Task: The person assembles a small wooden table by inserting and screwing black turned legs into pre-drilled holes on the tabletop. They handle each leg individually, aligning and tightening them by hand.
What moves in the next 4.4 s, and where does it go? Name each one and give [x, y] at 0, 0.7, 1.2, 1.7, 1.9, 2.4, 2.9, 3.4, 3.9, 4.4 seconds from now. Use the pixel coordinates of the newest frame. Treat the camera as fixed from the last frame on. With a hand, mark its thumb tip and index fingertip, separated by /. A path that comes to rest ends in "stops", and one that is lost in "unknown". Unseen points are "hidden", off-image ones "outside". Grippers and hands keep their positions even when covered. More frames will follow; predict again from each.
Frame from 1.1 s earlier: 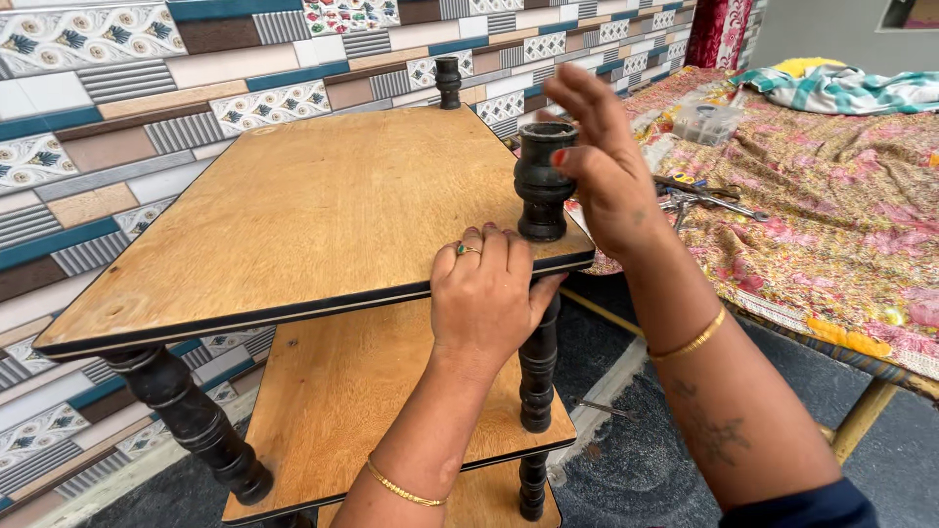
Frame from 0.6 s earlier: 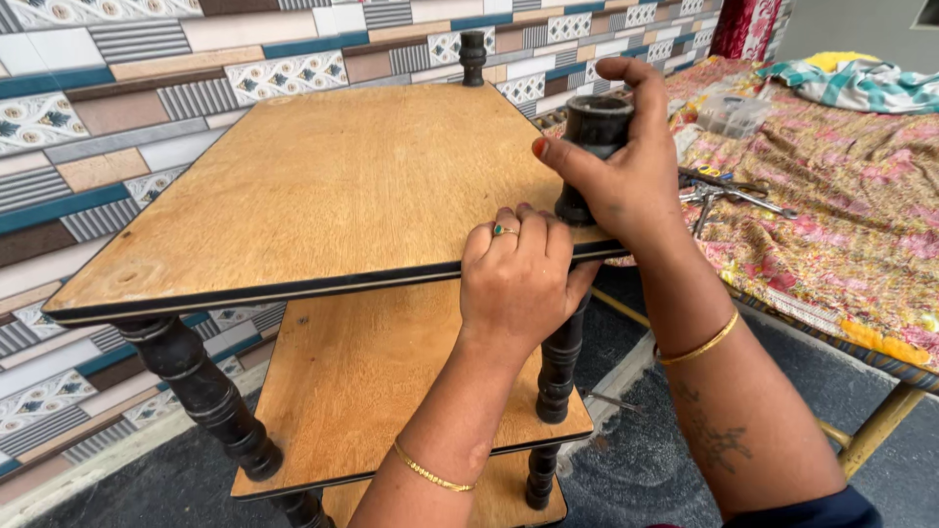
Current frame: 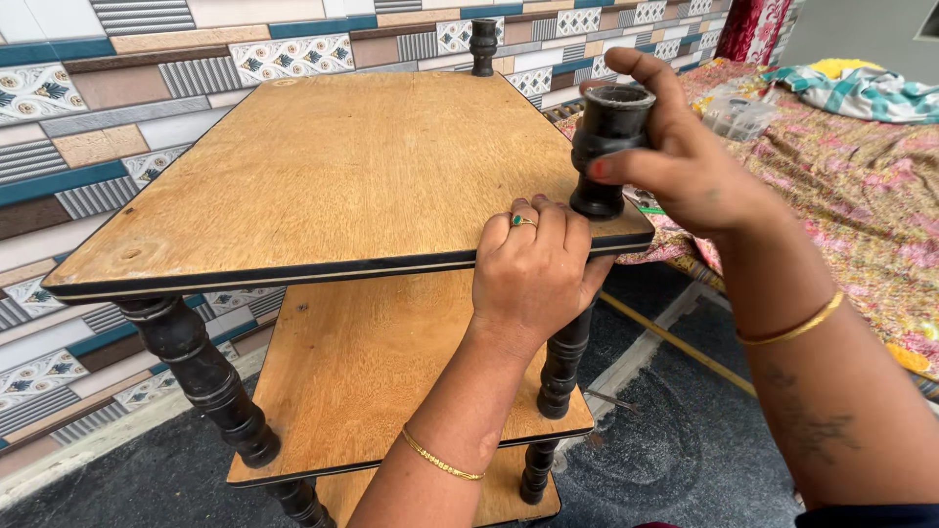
right hand: [586, 170]/[612, 64] [580, 144]/[609, 88] [586, 128]/[600, 84] [605, 118]/[588, 88] [561, 111]/[609, 75] [568, 118]/[626, 86] [577, 116]/[623, 88] [608, 125]/[590, 91] [611, 132]/[572, 97] [555, 115]/[602, 79]

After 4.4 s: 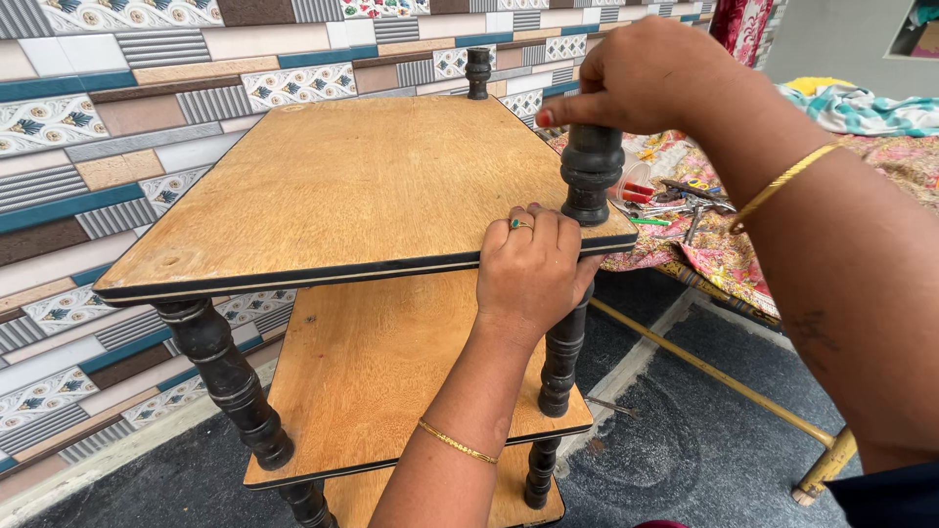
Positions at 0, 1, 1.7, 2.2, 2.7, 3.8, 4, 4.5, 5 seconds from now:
right hand: [547, 132]/[589, 100] [559, 137]/[598, 106] [546, 143]/[592, 104] [581, 137]/[575, 103] [573, 144]/[558, 111] [577, 151]/[583, 105] [566, 155]/[591, 111] [550, 147]/[610, 107] [546, 141]/[619, 98]

